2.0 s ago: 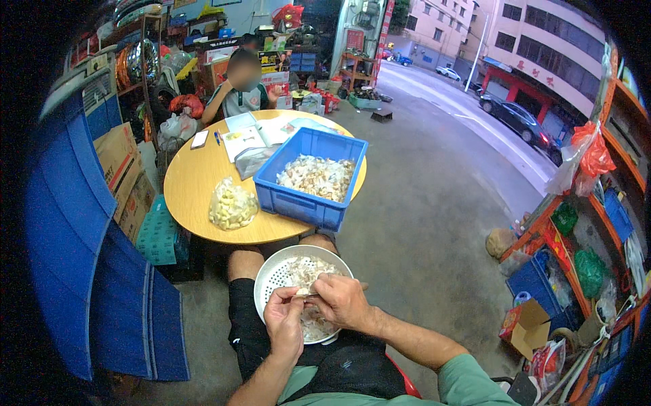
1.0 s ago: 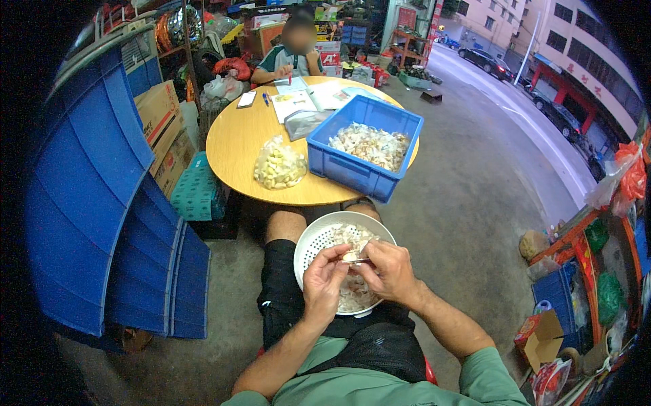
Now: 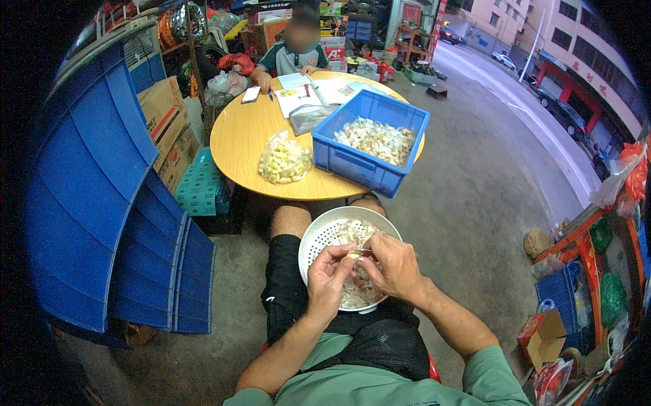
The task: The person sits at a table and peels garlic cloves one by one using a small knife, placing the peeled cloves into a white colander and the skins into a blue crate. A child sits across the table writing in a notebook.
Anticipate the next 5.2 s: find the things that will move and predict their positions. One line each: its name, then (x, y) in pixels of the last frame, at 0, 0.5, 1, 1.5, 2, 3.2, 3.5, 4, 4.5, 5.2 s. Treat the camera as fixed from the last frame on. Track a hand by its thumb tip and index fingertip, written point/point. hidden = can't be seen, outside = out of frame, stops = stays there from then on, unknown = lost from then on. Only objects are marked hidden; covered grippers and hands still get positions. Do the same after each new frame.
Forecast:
small knife: (364, 251) (365, 259) (366, 247) (367, 252) (370, 248) (367, 255) (369, 259) (375, 237) (367, 251) (368, 253)
right hand: (361, 262)/(373, 252) (363, 263)/(376, 257) (364, 259)/(375, 252) (362, 260)/(377, 256) (367, 257)/(378, 254) (359, 265)/(371, 265) (364, 267)/(363, 270) (377, 251)/(385, 244) (362, 263)/(377, 253) (362, 262)/(378, 257)

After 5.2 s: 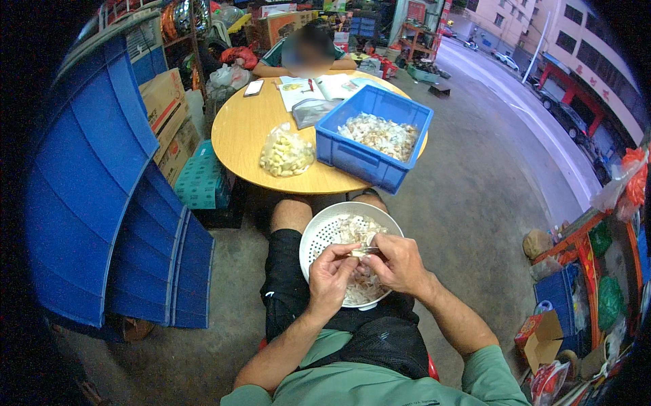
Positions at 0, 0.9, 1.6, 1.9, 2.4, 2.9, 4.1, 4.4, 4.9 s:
small knife: (370, 249) (379, 237) (376, 236) (369, 239) (364, 247) (364, 250) (366, 251) (369, 246) (368, 243)
garlic clove: (358, 253) (350, 246) (343, 242) (343, 245) (353, 252) stops
left hand: (355, 258)/(356, 247) (348, 250)/(351, 241) (334, 243)/(347, 242) (336, 245)/(344, 239) (344, 250)/(351, 243) (346, 253)/(355, 245) (350, 254)/(355, 246) (342, 248)/(352, 242) (343, 251)/(352, 241)
right hand: (363, 258)/(379, 254) (375, 247)/(384, 248) (381, 247)/(386, 240) (371, 249)/(378, 244) (360, 258)/(371, 249) (365, 258)/(377, 255) (363, 260)/(377, 255) (369, 254)/(379, 252) (365, 255)/(377, 248)

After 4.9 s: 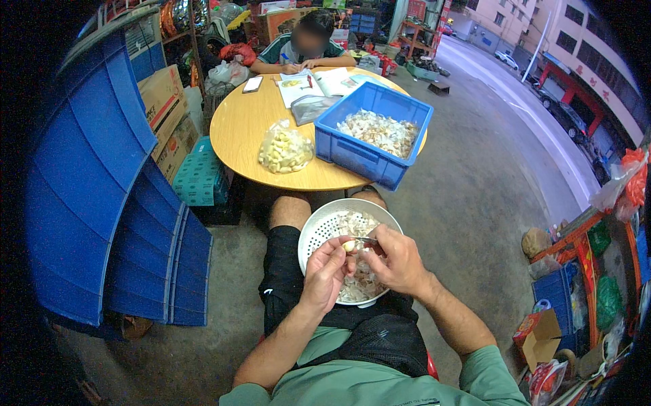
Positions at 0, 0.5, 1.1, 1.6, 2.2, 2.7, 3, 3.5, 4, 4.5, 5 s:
small knife: (367, 240) (364, 249) (374, 235) (369, 237) (369, 238) (363, 245) (365, 248) (361, 248) (360, 250) (359, 248) (360, 243)
garlic clove: (349, 246) (352, 247) (348, 244) (354, 246) (336, 232) (291, 165) hidden hidden hidden hidden hidden
left hand: (342, 247)/(351, 238) (342, 247)/(351, 247) (339, 245)/(351, 239) (355, 255)/(352, 238) (335, 235)/(336, 225) (290, 170)/(290, 162) (280, 143)/(281, 136) (265, 136)/(269, 131) (303, 112)/(307, 107) (377, 158)/(389, 144) (379, 186)/(399, 163)

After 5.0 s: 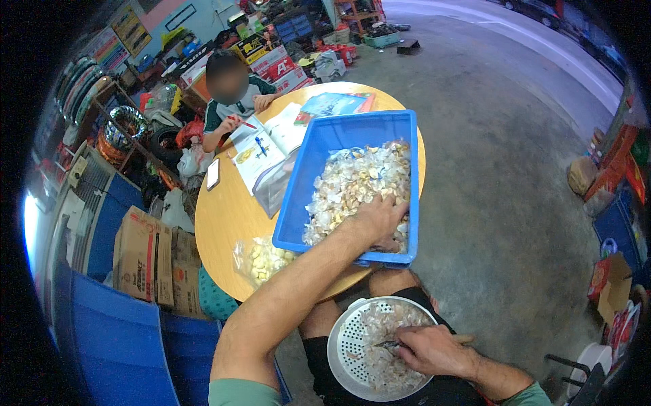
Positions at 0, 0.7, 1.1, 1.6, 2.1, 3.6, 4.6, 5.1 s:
small knife: (390, 344) (391, 345) (391, 345) (391, 345) (392, 344) (398, 353) (385, 368) (386, 373)
garlic clove: hidden hidden hidden hidden hidden (389, 361) (383, 369) (386, 375)
left hand: (391, 249)/(404, 204) (360, 202)/(366, 191) (344, 182)/(348, 171) (372, 219)/(378, 208) (368, 206)/(375, 202) (388, 363)/(387, 355) (386, 368)/(383, 360) (383, 375)/(379, 370)
right hand: (399, 351)/(402, 342) (399, 353)/(403, 344) (399, 353)/(400, 342) (401, 353)/(402, 342) (402, 352)/(403, 343) (395, 366)/(403, 367) (391, 375)/(405, 367) (388, 378)/(401, 371)

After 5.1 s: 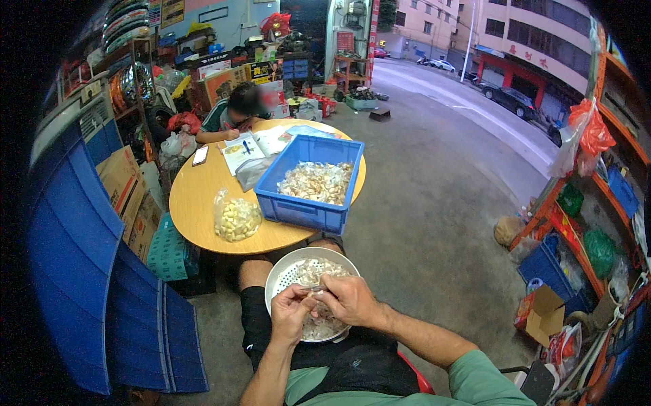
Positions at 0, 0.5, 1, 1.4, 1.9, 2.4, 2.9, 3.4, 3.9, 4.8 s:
garlic clove: (316, 294) (315, 292) (306, 287) (305, 292) (310, 296) (311, 295) (303, 287) (312, 294) stops
left hand: (314, 296)/(310, 294) (315, 293)/(315, 291) (301, 288)/(305, 280) (298, 288)/(309, 284) (304, 293)/(314, 293) (306, 293)/(313, 290) (297, 285)/(305, 282) (305, 289)/(315, 291) (308, 289)/(314, 296) (304, 285)/(312, 294)
right hand: (318, 295)/(329, 288) (321, 293)/(330, 288) (320, 305)/(327, 302) (326, 288)/(337, 285) (322, 294)/(331, 285) (322, 294)/(331, 285) (325, 303)/(331, 294) (321, 299)/(331, 287) (320, 299)/(331, 287) (318, 302)/(330, 293)

